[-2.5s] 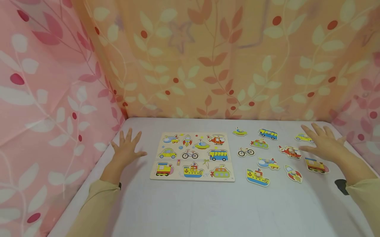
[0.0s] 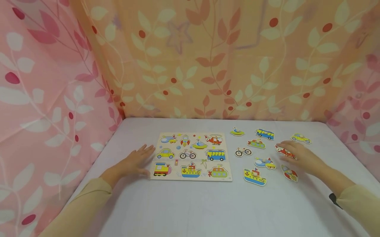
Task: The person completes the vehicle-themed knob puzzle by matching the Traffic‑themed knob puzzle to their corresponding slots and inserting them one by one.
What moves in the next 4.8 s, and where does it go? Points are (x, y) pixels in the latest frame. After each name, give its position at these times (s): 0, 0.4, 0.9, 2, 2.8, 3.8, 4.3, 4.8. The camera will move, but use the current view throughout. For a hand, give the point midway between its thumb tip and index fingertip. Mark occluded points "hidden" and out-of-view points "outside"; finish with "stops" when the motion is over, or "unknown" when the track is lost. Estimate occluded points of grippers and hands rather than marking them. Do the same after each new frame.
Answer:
blue and yellow airplane puzzle piece: (265, 163) (265, 163) (265, 163) (264, 163) (263, 158) (251, 152) (247, 151) (241, 150)
right hand: (279, 153) (272, 155) (266, 159) (262, 162) (261, 157) (248, 150) (242, 149) (237, 148)

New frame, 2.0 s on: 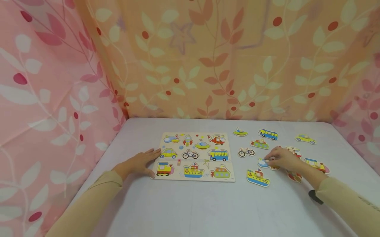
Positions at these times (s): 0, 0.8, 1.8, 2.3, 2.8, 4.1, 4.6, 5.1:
blue and yellow airplane puzzle piece: (268, 163) (266, 158) (254, 152) (250, 151) (244, 151) (231, 148) (227, 147) (221, 146)
right hand: (266, 163) (264, 157) (251, 151) (245, 150) (240, 148) (228, 145) (224, 145) (218, 144)

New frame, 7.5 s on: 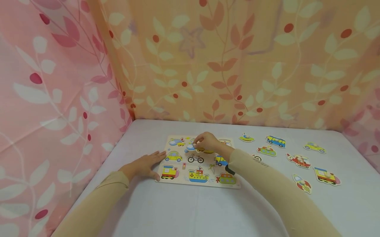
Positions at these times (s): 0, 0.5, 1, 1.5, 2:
blue and yellow airplane puzzle piece: (194, 147) (189, 146) (183, 143) (178, 142) (175, 141)
right hand: (193, 146) (187, 144) (182, 141) (177, 141) (175, 141)

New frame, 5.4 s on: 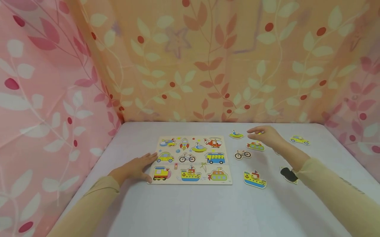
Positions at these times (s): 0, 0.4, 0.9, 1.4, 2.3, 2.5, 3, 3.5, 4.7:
red-finned rocket puzzle piece: (290, 175) (290, 175) (290, 175) (290, 175) (290, 175) (290, 175) (290, 175) (290, 175) (280, 167)
right hand: (248, 135) (259, 136) (274, 143) (287, 149) (295, 168) (294, 171) (291, 174) (289, 175) (280, 166)

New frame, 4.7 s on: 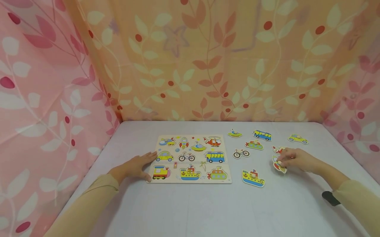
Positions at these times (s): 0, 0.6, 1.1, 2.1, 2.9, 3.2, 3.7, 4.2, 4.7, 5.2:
red-finned rocket puzzle piece: (279, 165) (263, 158) (253, 153) (239, 149) (227, 147) (222, 146) (216, 146) (209, 144) (203, 144) (197, 144)
right hand: (278, 164) (262, 156) (252, 152) (239, 148) (226, 146) (222, 146) (215, 145) (209, 144) (202, 143) (196, 143)

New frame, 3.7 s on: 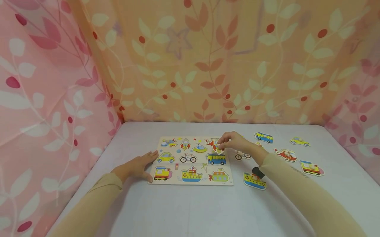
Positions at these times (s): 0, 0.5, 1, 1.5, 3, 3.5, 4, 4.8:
red-finned rocket puzzle piece: (217, 147) (211, 146) (204, 146) (199, 145) (185, 145) stops
right hand: (217, 147) (211, 145) (204, 144) (197, 144) (185, 143) (184, 144) (184, 144) (194, 138)

